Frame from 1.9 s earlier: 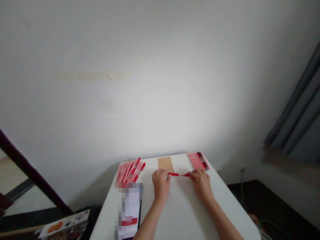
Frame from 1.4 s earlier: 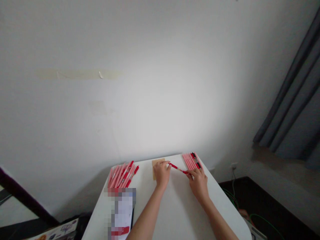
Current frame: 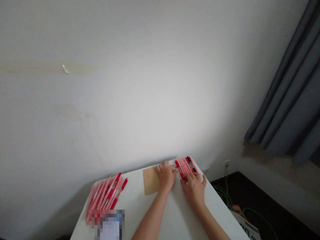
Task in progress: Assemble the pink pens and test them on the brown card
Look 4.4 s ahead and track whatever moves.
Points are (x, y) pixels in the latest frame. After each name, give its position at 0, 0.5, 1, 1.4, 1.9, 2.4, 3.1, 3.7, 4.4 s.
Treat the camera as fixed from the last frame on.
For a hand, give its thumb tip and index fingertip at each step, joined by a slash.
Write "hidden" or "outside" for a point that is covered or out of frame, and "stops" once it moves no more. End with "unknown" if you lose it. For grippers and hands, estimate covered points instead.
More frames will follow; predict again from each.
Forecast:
left hand: (176, 170)/(176, 166) (176, 169)/(176, 165) (176, 169)/(175, 165) (175, 168)/(175, 164) (157, 172)/(158, 168) (123, 186)/(124, 185) (118, 198)/(120, 197) (117, 197)/(119, 196) (121, 199)/(121, 198)
right hand: (184, 178)/(184, 180) (186, 178)/(183, 179) (186, 178)/(184, 179) (186, 178)/(184, 178) (169, 181)/(166, 180) (140, 188)/(137, 186) (129, 196)/(122, 193) (128, 193)/(121, 190) (129, 191)/(126, 194)

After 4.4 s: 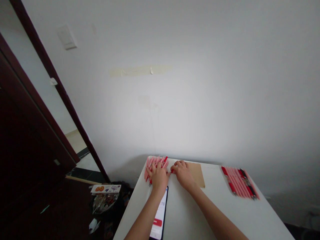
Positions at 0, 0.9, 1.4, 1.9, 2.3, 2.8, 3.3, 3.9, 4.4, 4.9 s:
pink pen with red ends: (170, 172) (198, 177) (204, 184) (203, 192) (202, 192) (204, 192) (205, 193) stops
clear pen cap: hidden hidden (195, 183) (193, 191) stops
red pen grip section: hidden (193, 177) (198, 183) (195, 192) (195, 190) (197, 191) stops
left hand: (169, 173)/(168, 172) (192, 178)/(193, 177) (194, 184)/(195, 182) (190, 193)/(193, 192) (191, 192)/(191, 190) (191, 193)/(193, 192) (190, 192)/(194, 193) (190, 192)/(193, 191) (191, 192)/(193, 189) (190, 191)/(193, 192)
right hand: (175, 170)/(172, 171) (206, 179)/(202, 177) (213, 186)/(210, 184) (213, 195)/(209, 191) (212, 197)/(208, 192) (214, 195)/(211, 194) stops

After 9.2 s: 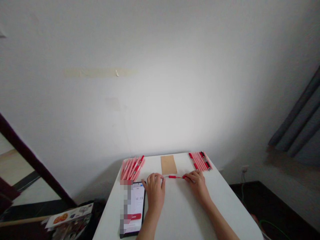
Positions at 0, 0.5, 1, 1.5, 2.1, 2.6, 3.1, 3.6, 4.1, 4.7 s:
pink pen with red ends: (179, 177) (180, 176) (180, 177) (181, 176) (181, 175) (182, 176) (181, 175) (182, 176) (187, 177) (187, 176)
right hand: (185, 177)/(183, 176) (186, 177)/(184, 177) (186, 178)/(185, 173) (189, 175)/(187, 175) (184, 176)/(181, 174) (170, 181)/(168, 179) (173, 178)/(170, 178) (174, 177)/(171, 177) (169, 178)/(168, 180) (168, 178)/(167, 180)

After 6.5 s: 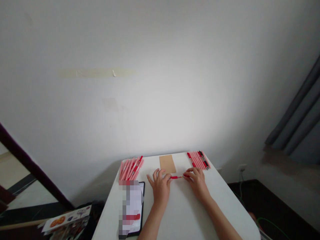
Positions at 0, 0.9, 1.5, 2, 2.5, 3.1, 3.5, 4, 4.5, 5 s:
pink pen with red ends: (181, 177) (185, 174) (188, 173) (188, 173) (188, 173) (188, 174) (184, 176) (183, 176) (188, 173) (190, 172)
red pen grip section: (174, 177) (167, 174) (166, 177) stops
thin red ink refill: hidden (179, 173) (182, 172) (182, 171) (182, 172) (182, 172) (178, 177) (174, 178) (170, 175) (169, 171)
left hand: (170, 180)/(172, 177) (163, 178)/(165, 174) (164, 179)/(164, 180) (164, 180)/(164, 181) (164, 179)/(163, 181) (164, 180)/(163, 180) (168, 180)/(168, 176) (167, 179)/(169, 179) (160, 178)/(163, 176) (160, 177)/(161, 175)
right hand: (186, 176)/(183, 175) (190, 173)/(187, 172) (191, 172)/(189, 172) (190, 172)/(189, 172) (190, 172)/(189, 172) (190, 173)/(188, 173) (188, 175)/(186, 174) (188, 175)/(185, 174) (193, 172)/(189, 171) (194, 172)/(192, 171)

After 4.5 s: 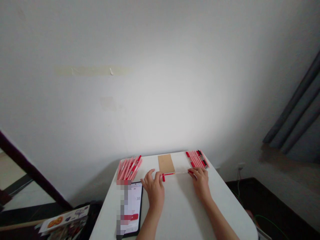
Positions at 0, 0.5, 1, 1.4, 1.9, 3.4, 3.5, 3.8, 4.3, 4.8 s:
pink pen with red ends: (186, 172) (189, 171) (189, 171) (189, 171) (190, 171) (180, 178) stops
left hand: (159, 177)/(162, 175) (159, 177)/(160, 175) (162, 179)/(163, 179) (163, 179)/(164, 180) (164, 181)/(165, 181) (170, 181)/(171, 179) (169, 181)/(171, 181) (171, 182)/(171, 181) (168, 179)/(169, 180) (167, 179)/(169, 181)
right hand: (191, 171)/(188, 170) (193, 171)/(190, 170) (192, 170)/(191, 170) (192, 171)/(190, 170) (192, 170)/(190, 170) (183, 177)/(182, 175) stops

